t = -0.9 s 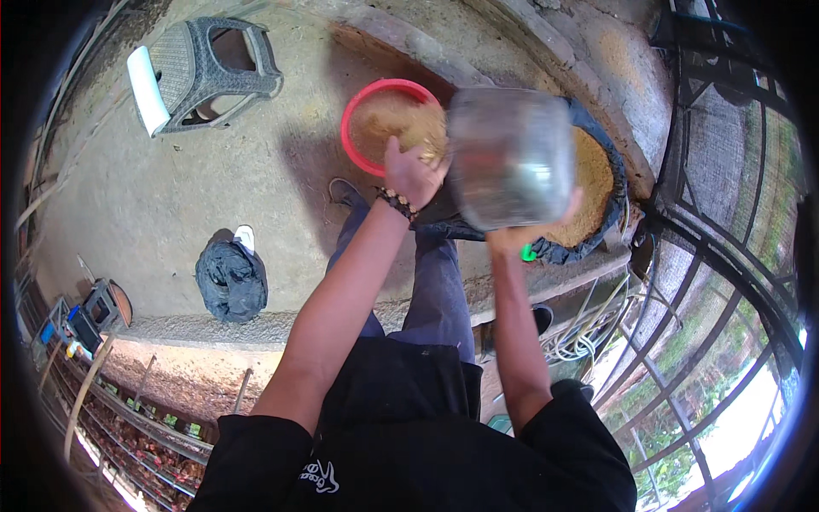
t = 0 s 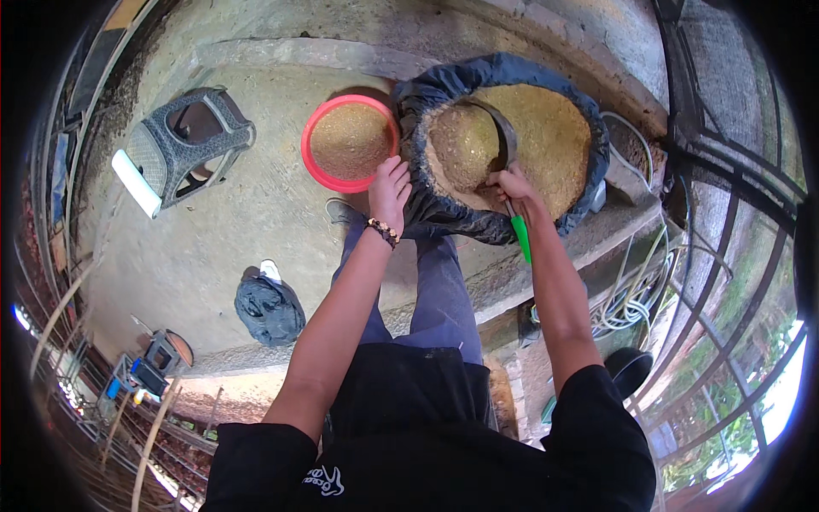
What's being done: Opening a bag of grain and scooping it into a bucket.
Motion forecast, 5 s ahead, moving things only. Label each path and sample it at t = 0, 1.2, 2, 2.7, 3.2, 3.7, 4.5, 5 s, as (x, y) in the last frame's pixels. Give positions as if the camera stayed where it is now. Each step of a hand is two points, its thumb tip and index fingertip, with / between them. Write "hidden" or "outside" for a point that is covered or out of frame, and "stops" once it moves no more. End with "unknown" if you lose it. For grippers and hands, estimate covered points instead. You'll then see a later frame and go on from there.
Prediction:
metal scoop pot with green handle: (471, 147) (443, 157) (370, 164) (489, 134) (483, 157) (474, 157) (523, 149) (430, 156)
left hand: (385, 160)/(397, 159) (342, 186)/(401, 182) (318, 176)/(349, 156) (332, 198)/(357, 196) (395, 161)/(418, 167) (403, 158)/(430, 170) (418, 179)/(461, 180) (348, 184)/(391, 181)
right hand: (488, 180)/(498, 166) (423, 212)/(467, 180) (352, 202)/(409, 170) (505, 169)/(538, 141) (514, 187)/(516, 152) (495, 189)/(496, 165) (514, 211)/(513, 208) (400, 214)/(454, 190)

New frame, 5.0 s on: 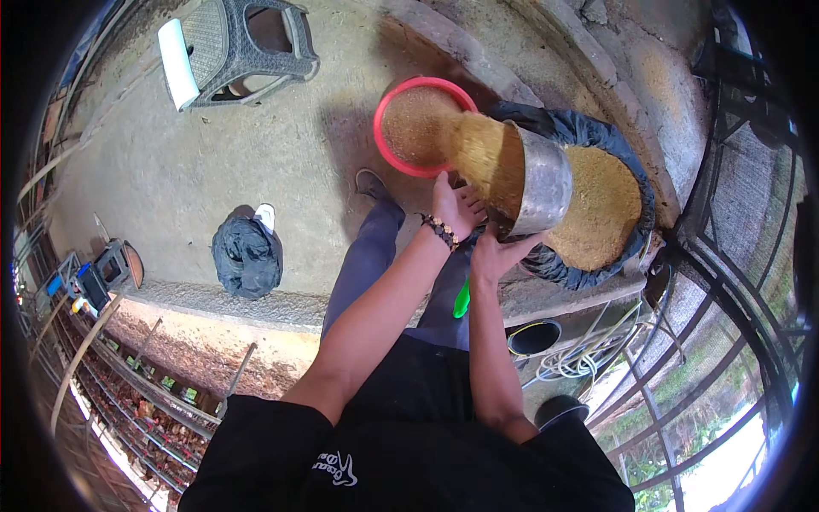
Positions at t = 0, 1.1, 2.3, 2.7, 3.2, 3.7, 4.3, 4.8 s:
metal scoop pot with green handle: (525, 179) (494, 158) (578, 184) stops
white plastic half-pipe scoop: (178, 63) (178, 63) (178, 63) (178, 63) (179, 58) (315, 135) (462, 144) (473, 122)
left hand: (442, 169)/(481, 185) (421, 153)/(462, 161) (441, 195)/(491, 203) (326, 190)/(367, 192) (212, 87)/(185, 101) (306, 198)/(317, 200) (382, 94)/(397, 110) (370, 127)/(372, 133)
right hand: (493, 221)/(546, 220) (452, 193)/(522, 196) (470, 202)/(480, 172) (388, 168)/(397, 163) (295, 133)/(308, 110) (312, 178)/(334, 180) (443, 187)/(471, 175) (455, 157)/(480, 148)

